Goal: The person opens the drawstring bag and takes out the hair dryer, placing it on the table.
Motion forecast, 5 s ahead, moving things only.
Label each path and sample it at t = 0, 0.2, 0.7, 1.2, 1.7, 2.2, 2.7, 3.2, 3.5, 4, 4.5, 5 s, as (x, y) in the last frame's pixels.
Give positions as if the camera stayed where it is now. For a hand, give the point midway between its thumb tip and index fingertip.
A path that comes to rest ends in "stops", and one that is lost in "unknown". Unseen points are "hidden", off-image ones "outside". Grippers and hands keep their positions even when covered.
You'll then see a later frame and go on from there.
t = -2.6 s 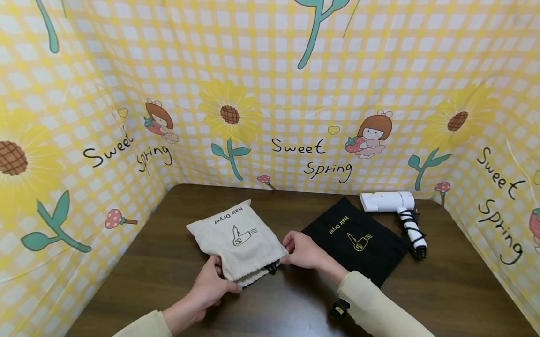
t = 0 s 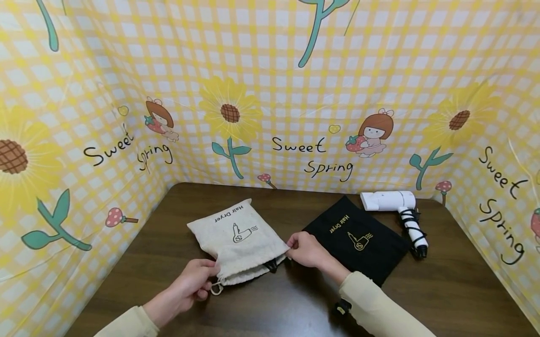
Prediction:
beige drawstring bag: (239, 240) (239, 240) (238, 243) (237, 243) (237, 244) (239, 244) (239, 245) (239, 248) (238, 250) (235, 252) (231, 255) (229, 259)
dark hair dryer: (272, 266) (272, 266) (272, 266) (272, 266) (272, 266) (272, 266) (272, 266) (279, 266) (280, 264) (280, 262) (279, 256) (279, 253)
left hand: (212, 266) (213, 265) (208, 261) (204, 263) (194, 247) (197, 209) (209, 211) (206, 220) (203, 223) (197, 229) (189, 240) (185, 249)
right hand: (279, 251) (278, 251) (278, 251) (280, 249) (279, 249) (281, 250) (276, 262) (276, 265) (279, 264) (281, 264) (277, 260) (277, 255)

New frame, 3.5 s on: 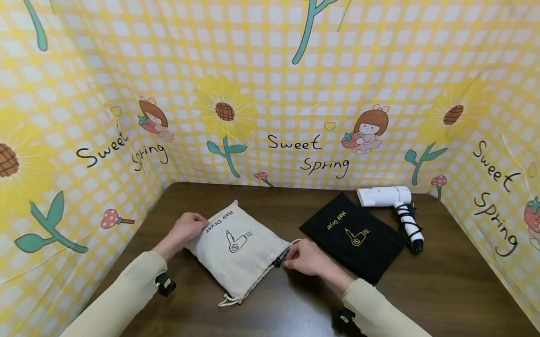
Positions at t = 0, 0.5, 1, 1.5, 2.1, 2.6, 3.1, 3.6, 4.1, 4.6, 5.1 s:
beige drawstring bag: (235, 249) (233, 251) (228, 254) (226, 258) stops
dark hair dryer: (278, 262) (277, 260) (276, 254) stops
left hand: (200, 223) (194, 229) (186, 240) (183, 249) (183, 247) (190, 240) stops
right hand: (277, 262) (278, 262) (274, 258) (274, 253) (273, 250) stops

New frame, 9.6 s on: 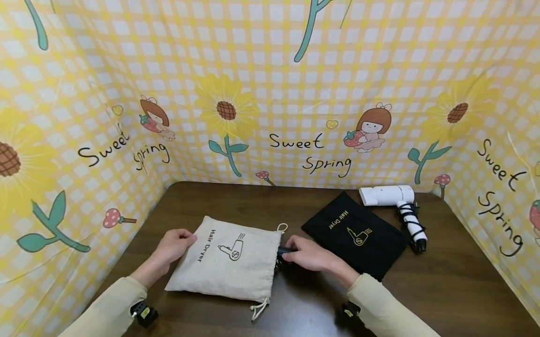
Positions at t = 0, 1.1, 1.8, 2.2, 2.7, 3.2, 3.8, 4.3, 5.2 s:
right hand: (275, 253) (274, 253) (276, 254) (278, 253) (281, 254) (283, 254) (286, 255) stops

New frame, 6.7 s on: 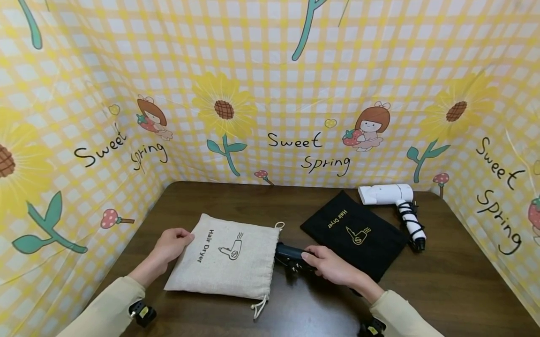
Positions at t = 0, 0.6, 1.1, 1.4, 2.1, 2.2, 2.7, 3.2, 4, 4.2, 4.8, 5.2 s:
right hand: (293, 256) (294, 256) (295, 255) (296, 255) (299, 255) (298, 255) (299, 256) (301, 256) (305, 256) stops

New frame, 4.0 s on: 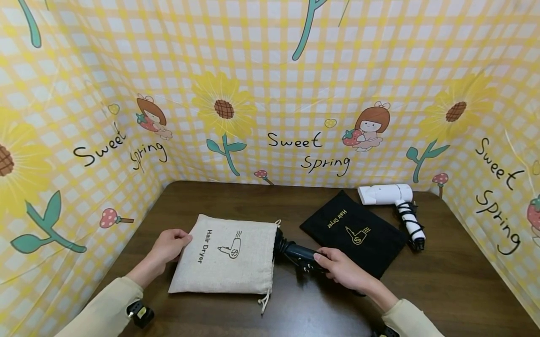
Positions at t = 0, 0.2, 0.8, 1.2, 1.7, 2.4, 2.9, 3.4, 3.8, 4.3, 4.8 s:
dark hair dryer: (294, 252) (294, 251) (296, 250) (295, 248) (295, 246) (296, 245) (296, 242) (297, 239) stops
right hand: (304, 256) (304, 256) (305, 255) (307, 255) (308, 256) (309, 254) (311, 252) (314, 251) (315, 250) (316, 249) (319, 248)

